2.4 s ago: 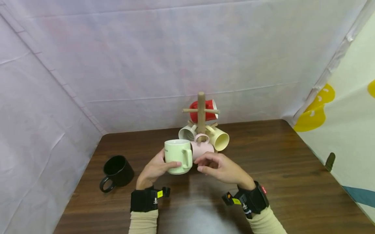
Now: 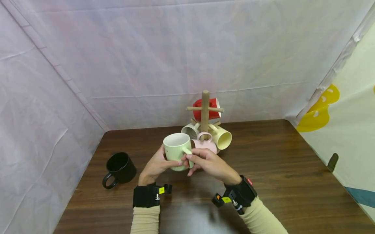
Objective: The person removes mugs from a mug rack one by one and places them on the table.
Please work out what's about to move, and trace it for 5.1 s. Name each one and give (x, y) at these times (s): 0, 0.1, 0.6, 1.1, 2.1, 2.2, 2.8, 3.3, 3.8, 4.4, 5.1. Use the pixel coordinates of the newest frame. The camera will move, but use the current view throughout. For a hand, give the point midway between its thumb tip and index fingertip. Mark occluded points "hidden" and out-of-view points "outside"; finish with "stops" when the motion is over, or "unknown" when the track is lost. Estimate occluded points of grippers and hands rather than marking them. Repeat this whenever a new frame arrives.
light green ribbed mug: (178, 151) (177, 152) (176, 152) (176, 153) (174, 155) (174, 156) (173, 157) (173, 156) (173, 156) (171, 157) (169, 159)
left hand: (179, 150) (178, 150) (177, 152) (176, 151) (172, 151) (172, 151) (168, 150) (161, 149) (157, 150) (153, 150) (152, 152)
right hand: (183, 158) (182, 159) (183, 159) (184, 158) (185, 160) (185, 161) (184, 162) (183, 161) (182, 161) (179, 163) (176, 164)

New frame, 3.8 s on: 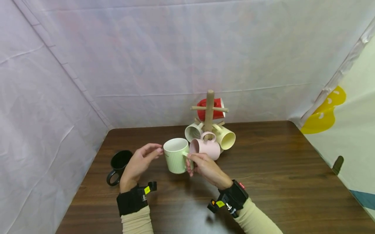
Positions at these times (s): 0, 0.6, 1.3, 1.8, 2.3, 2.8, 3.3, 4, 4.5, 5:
light green ribbed mug: (177, 155) (174, 156) (173, 158) (171, 158) (168, 158) (165, 158) (163, 160) (158, 162) (156, 164) (156, 164)
right hand: (186, 160) (183, 162) (180, 163) (178, 163) (174, 163) (171, 163) (167, 163) (162, 166) (160, 169) (160, 171)

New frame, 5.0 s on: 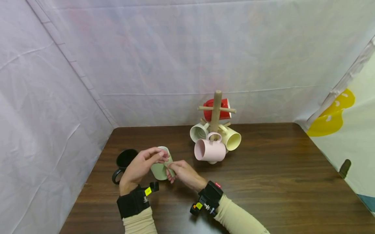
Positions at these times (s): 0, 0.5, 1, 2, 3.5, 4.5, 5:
light green ribbed mug: (161, 164) (162, 166) (162, 168) (163, 169) (166, 170) stops
left hand: (165, 153) (166, 154) (165, 154) (165, 153) (169, 154) (176, 155) (181, 155)
right hand: (165, 170) (165, 176) (162, 179) (161, 182) (167, 178) (180, 173) (193, 164)

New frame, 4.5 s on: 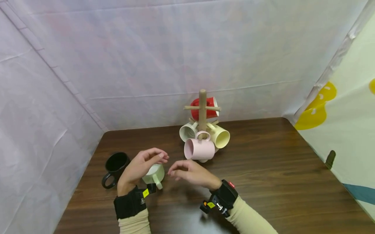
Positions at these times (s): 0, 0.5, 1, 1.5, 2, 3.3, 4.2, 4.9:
left hand: (164, 155) (169, 155) (176, 154) (182, 149) (187, 143) (191, 141) (196, 145) (196, 145)
right hand: (168, 173) (181, 164) (190, 158) (201, 154) (207, 151) (209, 150) stops

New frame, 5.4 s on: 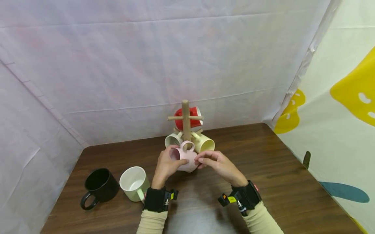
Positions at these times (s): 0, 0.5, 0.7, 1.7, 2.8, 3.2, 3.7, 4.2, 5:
pink mug: (185, 159) (184, 160) (184, 160) (182, 164) (182, 172) (182, 174) (180, 176) stops
left hand: (182, 154) (182, 154) (182, 154) (180, 159) (182, 167) (182, 168) (180, 170) (179, 173) (180, 174)

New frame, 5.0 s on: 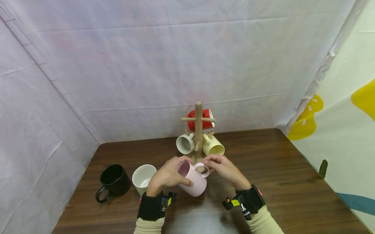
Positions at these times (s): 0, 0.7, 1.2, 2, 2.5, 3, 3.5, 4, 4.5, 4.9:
left hand: (191, 174) (191, 174) (191, 176) (193, 175) (194, 172) (193, 172) (193, 169) (192, 167) stops

